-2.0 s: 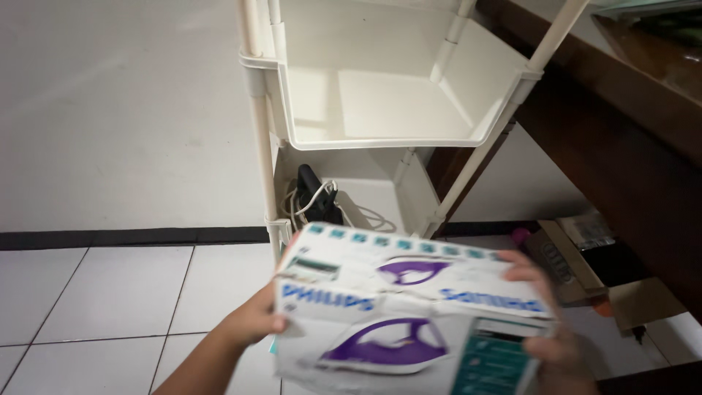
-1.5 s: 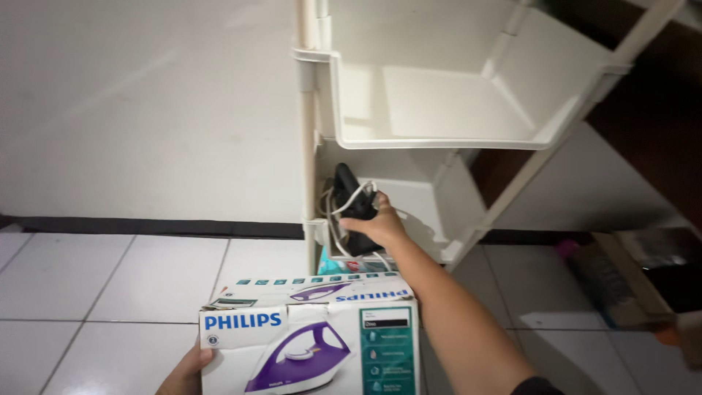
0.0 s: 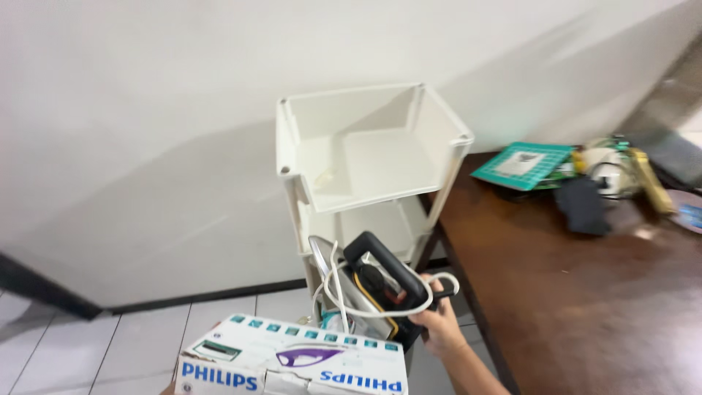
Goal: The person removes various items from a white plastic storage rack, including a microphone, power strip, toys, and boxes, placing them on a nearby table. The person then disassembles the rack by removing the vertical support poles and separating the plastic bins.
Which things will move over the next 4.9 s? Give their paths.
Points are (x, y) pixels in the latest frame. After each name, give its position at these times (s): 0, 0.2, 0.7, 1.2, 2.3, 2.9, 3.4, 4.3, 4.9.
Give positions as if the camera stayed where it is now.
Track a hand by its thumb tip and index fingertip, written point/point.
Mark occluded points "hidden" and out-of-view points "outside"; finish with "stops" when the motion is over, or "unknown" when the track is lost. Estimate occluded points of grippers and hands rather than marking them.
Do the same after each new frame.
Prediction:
Philips iron box: (294, 364) (305, 341) (428, 257) (539, 180) (472, 175) (478, 180) (486, 180) stops
black iron with white cord: (378, 287) (414, 263) (599, 117) outside (522, 167) (524, 180) stops
left hand: (189, 369)/(211, 344) (190, 338)/(220, 312) (302, 222)/(326, 153) (521, 199)/(457, 150) (503, 216)/(477, 196) (511, 231)/(456, 206) (445, 284)/(438, 275) (295, 365)/(294, 354) (307, 387)/(306, 381)
right hand: (414, 317)/(414, 284) (453, 299)/(460, 258) (641, 151)/(684, 118) outside (520, 185)/(537, 166) (554, 180)/(574, 164) (507, 207)/(520, 184) (347, 365)/(350, 348) outside/(342, 379)

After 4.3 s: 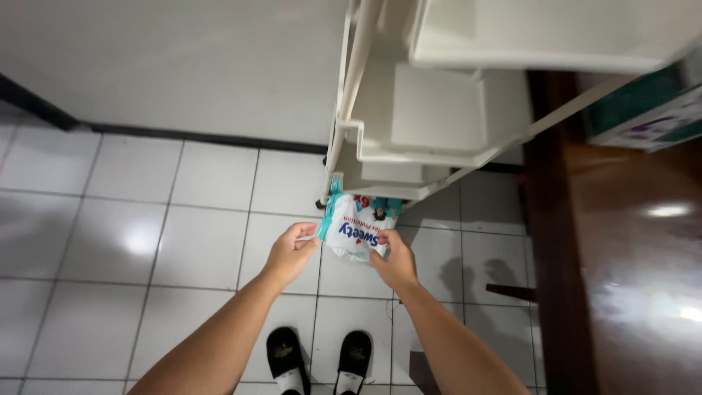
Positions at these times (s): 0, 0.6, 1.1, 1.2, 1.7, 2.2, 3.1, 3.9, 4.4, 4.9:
Sweety diaper pack: (359, 225) (359, 225) (360, 211) (357, 214) (358, 235) (360, 236) (354, 306) (481, 374) outside outside
white plastic storage rack: (428, 115) (428, 115) (428, 115) (428, 115) (428, 115) (439, 128) (411, 141) outside stops
left hand: (316, 240)/(314, 227) (309, 256)/(307, 249) (310, 262)/(309, 256) (310, 264)/(308, 257) (326, 216)/(289, 194) (330, 168)/(326, 162) (322, 192)/(306, 174) (309, 385)/(342, 235) outside outside
right hand: (372, 253)/(379, 237) (339, 272)/(343, 255) (343, 265)/(345, 262) (342, 272)/(348, 273) (365, 253)/(374, 257) (370, 258)/(381, 262) (372, 297)/(384, 298) (669, 336)/outside unknown

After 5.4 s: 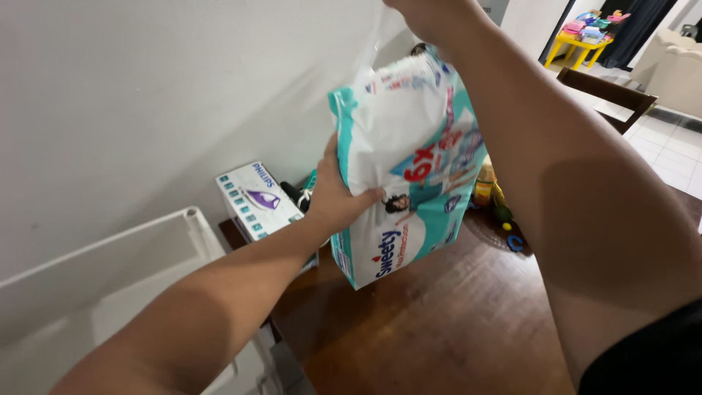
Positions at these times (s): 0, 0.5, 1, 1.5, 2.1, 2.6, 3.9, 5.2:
Sweety diaper pack: (408, 170) (378, 160) (370, 142) (356, 144) stops
white plastic storage rack: (247, 373) (247, 373) (247, 373) (247, 373) (247, 373) outside outside outside
white plastic bin with stain: (99, 302) (99, 302) (99, 302) (99, 302) (99, 302) (174, 289) (162, 286) (232, 287)
left hand: (379, 194)/(335, 131) (367, 158)/(328, 127) (347, 155)/(311, 118) (214, 217)/(215, 234) outside outside outside outside/(60, 366)
right hand: (396, 14)/(408, 18) (359, 61)/(370, 29) (381, 174)/(402, 136) (307, 270)/(299, 260) outside outside outside (28, 302)/(54, 281)

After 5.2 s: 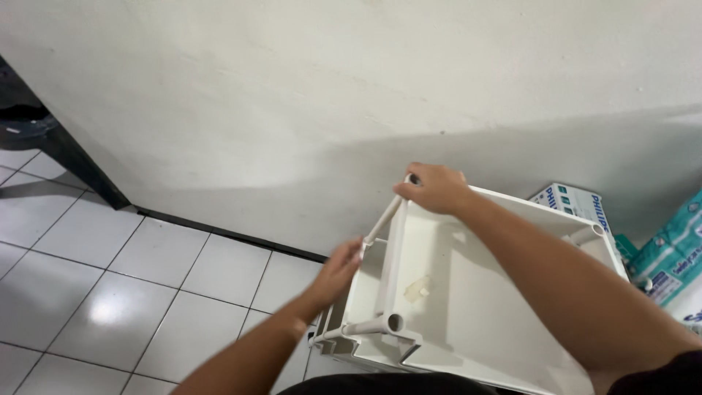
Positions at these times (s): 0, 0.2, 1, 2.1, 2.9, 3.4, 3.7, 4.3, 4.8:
white plastic storage rack: (362, 307) (354, 311) (335, 352) (331, 347) (306, 310) (284, 298) (286, 290) (301, 270) (295, 249)
white plastic bin with stain: (494, 285) (490, 294) (470, 289) (461, 276) (420, 248) (423, 238) (425, 238) (424, 207) (426, 208)
left hand: (361, 256)/(365, 239) (369, 233)/(369, 215) (362, 330)/(378, 307) (343, 317)/(342, 304) (285, 218)/(280, 209) (342, 339)/(348, 322) (343, 349)/(345, 329) (332, 289)/(339, 277) (328, 269)/(335, 250)
right hand: (399, 189)/(410, 183) (383, 213)/(389, 200) (350, 334)/(327, 314) (360, 320)/(358, 301) (392, 392)/(378, 328) (346, 356)/(335, 318) (342, 360)/(333, 330) (347, 281)/(325, 269) (343, 267)/(318, 263)

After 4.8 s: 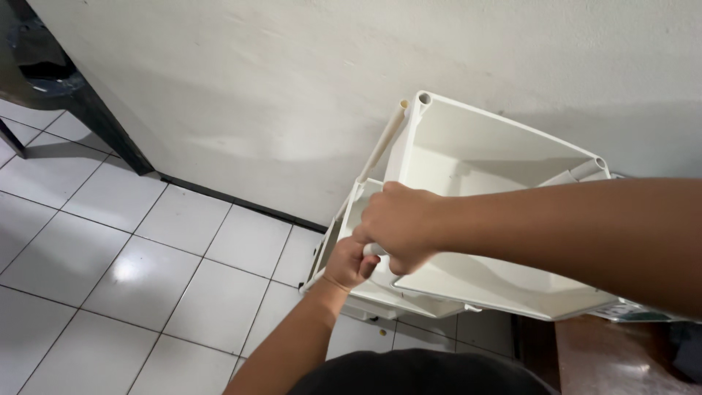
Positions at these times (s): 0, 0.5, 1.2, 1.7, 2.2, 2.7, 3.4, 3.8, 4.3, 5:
white plastic storage rack: (351, 236) (377, 255) (377, 288) (374, 272) (368, 281) (348, 299) (374, 330) (360, 321) (363, 317) (314, 270)
white plastic bin with stain: (499, 203) (512, 205) (473, 196) (445, 179) (429, 192) (408, 192) (437, 204) (409, 200) (414, 206) (416, 202)
left hand: (380, 257)/(385, 236) (334, 243)/(332, 242) (336, 217)/(335, 204) (334, 183)/(335, 174) (303, 201)/(296, 187) (434, 296)/(421, 292) (350, 282)/(355, 292) (342, 278)/(342, 271) (349, 294)/(353, 280) (351, 304)/(360, 289)
right hand: (406, 259)/(376, 252) (447, 212)/(434, 198) (382, 223)/(353, 187) (526, 288)/(513, 238) (519, 282)/(513, 273) (451, 315)/(433, 282) (381, 314)/(375, 289) (352, 303)/(345, 284) (364, 302)/(350, 285) (390, 318)/(366, 294)

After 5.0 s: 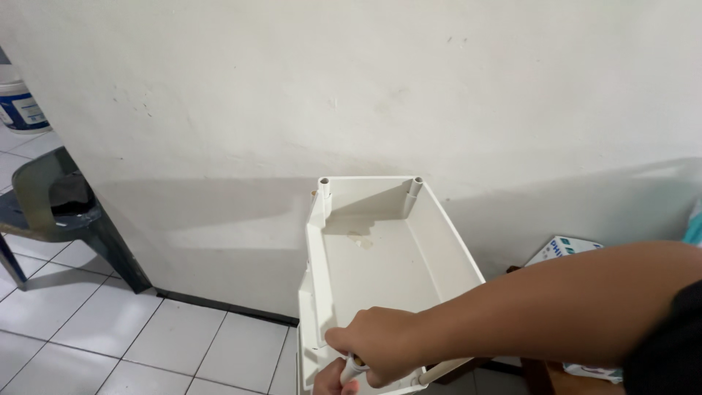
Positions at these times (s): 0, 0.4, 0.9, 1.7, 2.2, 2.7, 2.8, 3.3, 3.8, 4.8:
white plastic storage rack: (313, 351) (315, 358) (355, 341) (345, 390) stops
white plastic bin with stain: (384, 263) (389, 264) (342, 226) (456, 271) (507, 345) outside outside outside outside outside
white plastic support pole: hidden hidden (394, 352) (396, 387) (367, 348) (375, 369) (370, 391) outside outside outside
left hand: (351, 381)/(361, 367) (358, 386)/(364, 381) (334, 359)/(339, 357) (338, 381)/(332, 344) outside outside outside outside outside outside
right hand: (378, 375)/(354, 356) (388, 370)/(361, 355) (382, 287)/(362, 264) (491, 196)/(491, 171) (599, 236)/(592, 239) outside outside outside outside outside

